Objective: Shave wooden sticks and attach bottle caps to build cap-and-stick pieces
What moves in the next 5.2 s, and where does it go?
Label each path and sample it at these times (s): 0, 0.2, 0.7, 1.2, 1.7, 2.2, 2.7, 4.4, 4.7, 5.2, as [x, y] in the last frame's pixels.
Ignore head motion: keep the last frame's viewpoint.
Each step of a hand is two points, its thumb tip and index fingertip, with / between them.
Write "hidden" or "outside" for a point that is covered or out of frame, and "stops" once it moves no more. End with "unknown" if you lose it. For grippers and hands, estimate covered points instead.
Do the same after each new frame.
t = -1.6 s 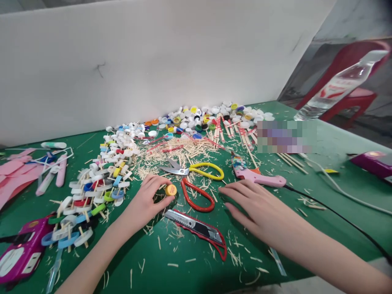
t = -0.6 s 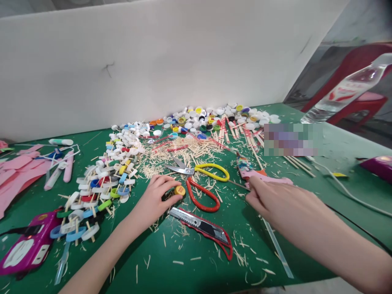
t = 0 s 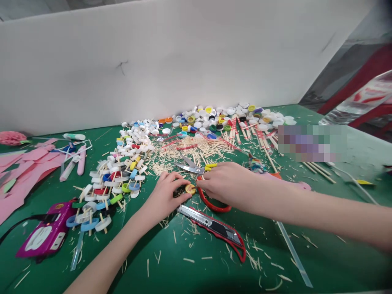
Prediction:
left hand: [191, 193]/[191, 187] [190, 193]/[191, 187] [189, 193]/[190, 185] [189, 193]/[189, 188] [189, 192]/[189, 188] [190, 193]/[187, 190] [191, 193]/[189, 186] [190, 192]/[187, 188] [189, 190]/[186, 190] [188, 188]/[184, 191]
right hand: [212, 186]/[210, 191] [213, 181]/[213, 190] [195, 177]/[201, 180] [196, 178]/[203, 183] [196, 181]/[201, 189] [187, 186]/[199, 189] [196, 183]/[203, 186] unknown

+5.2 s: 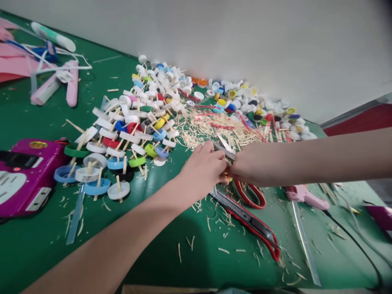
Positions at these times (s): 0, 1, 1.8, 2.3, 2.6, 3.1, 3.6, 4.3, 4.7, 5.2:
yellow bottle cap: [227, 176] [298, 234] [237, 211] [217, 204] [220, 163] [222, 168] [226, 169] [227, 170] stops
left hand: [228, 175]/[219, 177] [305, 228]/[299, 235] unknown
right hand: [245, 173]/[253, 179] [333, 229]/[326, 235] unknown

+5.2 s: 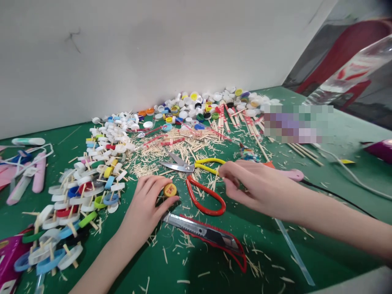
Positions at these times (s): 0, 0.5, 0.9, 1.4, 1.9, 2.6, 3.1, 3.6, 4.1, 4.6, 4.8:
yellow bottle cap: [170, 190] [174, 196] [176, 198] [173, 196] [173, 194] [171, 194] [170, 194] [174, 196] [172, 194] stops
left hand: [174, 196]/[171, 186] [179, 204]/[176, 191] [182, 207]/[177, 193] [179, 202]/[175, 191] [178, 201]/[174, 187] [175, 198]/[176, 189] [179, 200]/[172, 188] [182, 201]/[174, 193] [178, 194]/[170, 196] [177, 194]/[169, 193] [176, 195]/[169, 192]
right hand: [223, 181]/[225, 185] [186, 197]/[180, 200] [184, 198]/[179, 200] [184, 198]/[180, 200] [180, 196]/[184, 199] [179, 202]/[182, 207] [178, 195]/[173, 195] [176, 188]/[184, 197] [173, 188]/[181, 195] [174, 190]/[181, 194] [173, 190]/[179, 192]

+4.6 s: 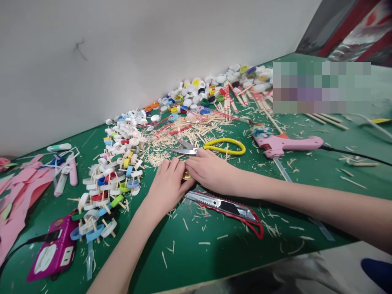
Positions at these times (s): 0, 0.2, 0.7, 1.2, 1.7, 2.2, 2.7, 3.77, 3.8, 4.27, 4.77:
yellow bottle cap: [186, 175] [186, 175] [185, 175] hidden hidden hidden hidden [180, 167] [178, 166] [179, 170] [201, 167]
left hand: [191, 176]/[183, 176] [190, 176]/[183, 176] [190, 176]/[183, 176] [190, 175]/[183, 173] [190, 174]/[185, 175] [189, 174]/[184, 174] [189, 174]/[185, 175] [185, 169]/[182, 174] [184, 168]/[182, 172] [186, 169]/[176, 160] [203, 169]/[198, 164]
right hand: [188, 172]/[194, 176] [186, 172]/[192, 175] [187, 172]/[192, 175] [186, 169]/[193, 175] [185, 173]/[192, 175] [186, 174]/[191, 175] [186, 174]/[192, 175] [207, 138]/[202, 149] [216, 128]/[207, 139] [312, 137]/[288, 124] [304, 151]/[287, 130]

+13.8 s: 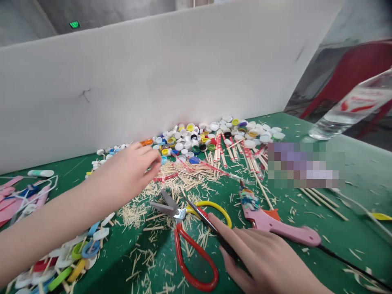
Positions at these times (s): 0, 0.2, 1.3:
red utility knife: [214, 231] [215, 236] [214, 240]
left hand: [159, 164]/[156, 169] [198, 155]/[193, 158] [296, 180]/[291, 184]
right hand: [230, 242]/[208, 215] [231, 243]/[208, 216] [226, 246]/[211, 227]

